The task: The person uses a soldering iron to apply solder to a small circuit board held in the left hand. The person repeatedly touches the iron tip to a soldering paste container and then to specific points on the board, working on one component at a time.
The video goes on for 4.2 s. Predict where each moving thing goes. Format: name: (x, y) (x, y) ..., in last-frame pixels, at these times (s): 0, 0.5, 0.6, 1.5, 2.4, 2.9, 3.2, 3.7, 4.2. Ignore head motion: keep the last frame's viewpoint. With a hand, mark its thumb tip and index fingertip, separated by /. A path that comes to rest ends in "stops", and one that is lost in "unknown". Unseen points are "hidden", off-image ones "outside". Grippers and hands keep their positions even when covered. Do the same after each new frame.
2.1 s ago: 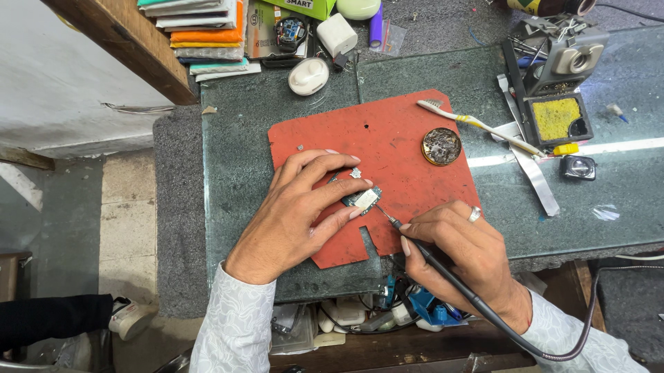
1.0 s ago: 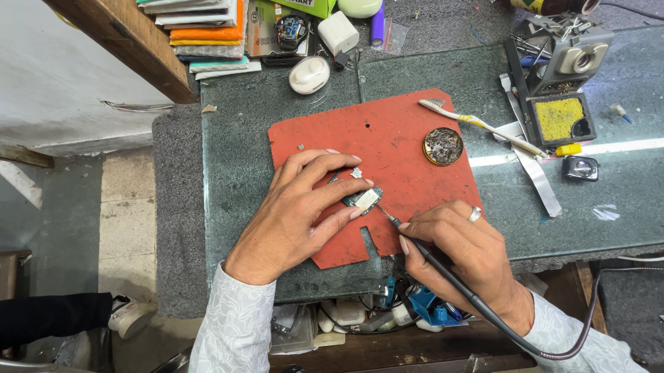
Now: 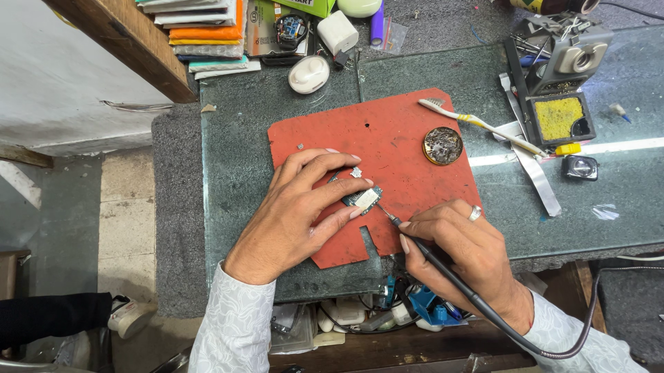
right hand: (405, 240)/(409, 229) (406, 241)/(409, 230) (406, 240)/(409, 230) (406, 240)/(410, 230) (404, 244)/(406, 235) (401, 249)/(403, 240) stops

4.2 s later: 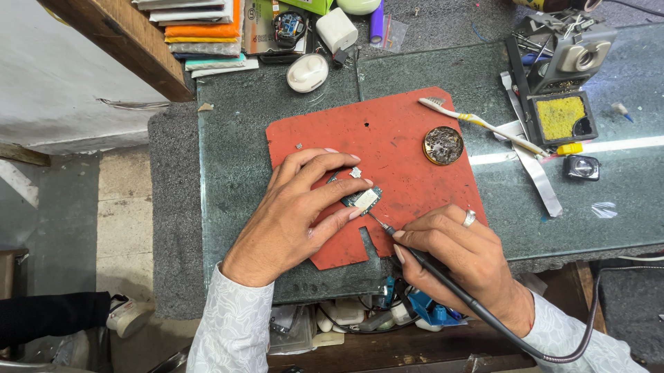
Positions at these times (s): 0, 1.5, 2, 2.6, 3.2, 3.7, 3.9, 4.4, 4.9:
small blue-green circuit board: (358, 195) (355, 190) (376, 181) (379, 183) (376, 183) stops
black soldering iron: (443, 278) (512, 222) (511, 223) (486, 246) (479, 245) stops
left hand: (353, 219)/(365, 186) (353, 204)/(356, 153) (375, 184)/(372, 159) (380, 187)/(376, 165) (378, 184)/(371, 155) stops
right hand: (401, 247)/(403, 240) (458, 185)/(464, 171) (462, 185)/(468, 170) (430, 231)/(434, 218) (423, 230)/(427, 217) stops

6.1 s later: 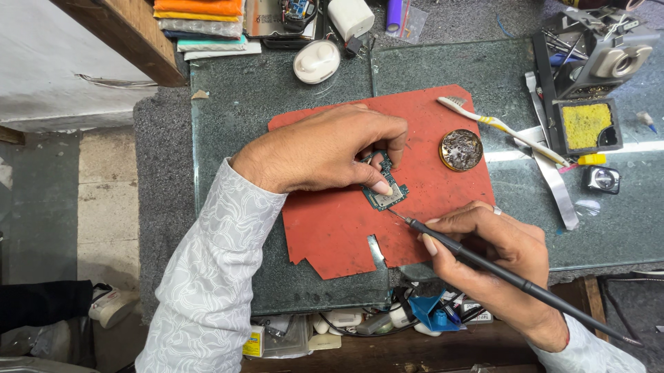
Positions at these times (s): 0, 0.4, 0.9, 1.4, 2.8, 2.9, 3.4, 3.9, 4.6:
small blue-green circuit board: (383, 188) (383, 188) (384, 187) (383, 187) (383, 189) (383, 188) (386, 168) stops
black soldering iron: (492, 267) (491, 268) (493, 269) (492, 268) (497, 270) (502, 269) (555, 231) (535, 237) (536, 239)
left hand: (388, 195)/(382, 163) (389, 195)/(383, 162) (389, 195)/(382, 162) (388, 194)/(382, 162) (388, 194)/(380, 163) (388, 195)/(380, 164) (393, 162)/(393, 134) (384, 188)/(384, 143) (382, 194)/(389, 145)
right hand: (429, 244)/(438, 232) (428, 244)/(436, 232) (429, 244)/(440, 233) (429, 245)/(438, 233) (434, 244)/(443, 232) (437, 241)/(447, 230) (488, 189)/(495, 176) (484, 195)/(493, 183) (487, 195)/(496, 183)

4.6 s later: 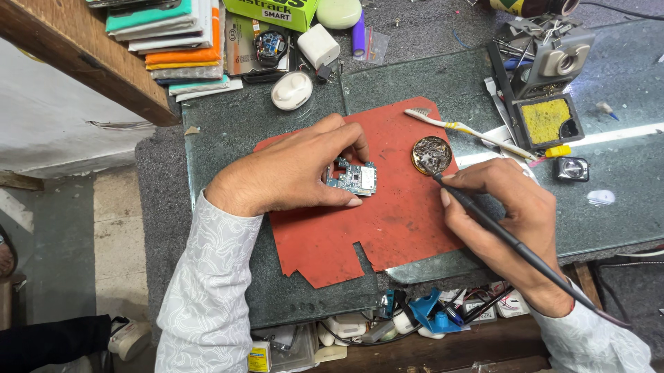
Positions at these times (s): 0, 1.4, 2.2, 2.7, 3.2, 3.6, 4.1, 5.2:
small blue-green circuit board: (355, 178) (356, 181) (356, 181) (356, 180) (355, 180) (355, 181) (356, 181) (350, 198)
black soldering iron: (497, 230) (452, 260) (452, 259) (452, 259) (451, 258) (451, 259) (452, 261) (501, 233)
right hand: (450, 195)/(456, 183) (410, 234)/(416, 220) (410, 233)/(415, 219) (409, 233)/(415, 219) (409, 233)/(415, 219) (408, 234)/(414, 220) (410, 234)/(417, 222) (449, 196)/(455, 184)

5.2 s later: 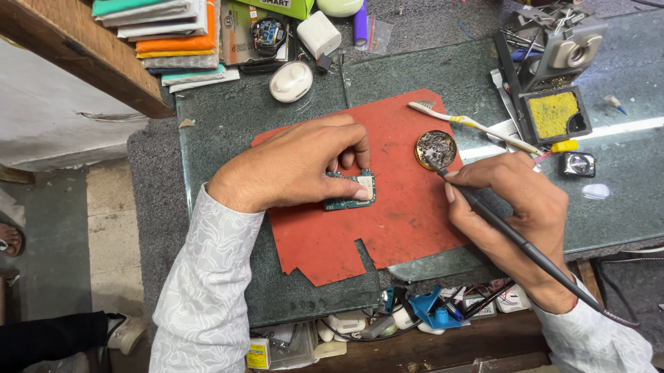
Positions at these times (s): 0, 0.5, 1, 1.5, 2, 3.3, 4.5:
black soldering iron: (505, 230) (499, 229) (487, 248) (458, 266) (451, 263) (443, 266) (441, 268)
right hand: (453, 191)/(458, 179) (448, 193)/(454, 181) (436, 226)/(438, 209) (412, 238)/(418, 228) (407, 236)/(412, 224) (401, 238)/(406, 225) (399, 239)/(405, 231)

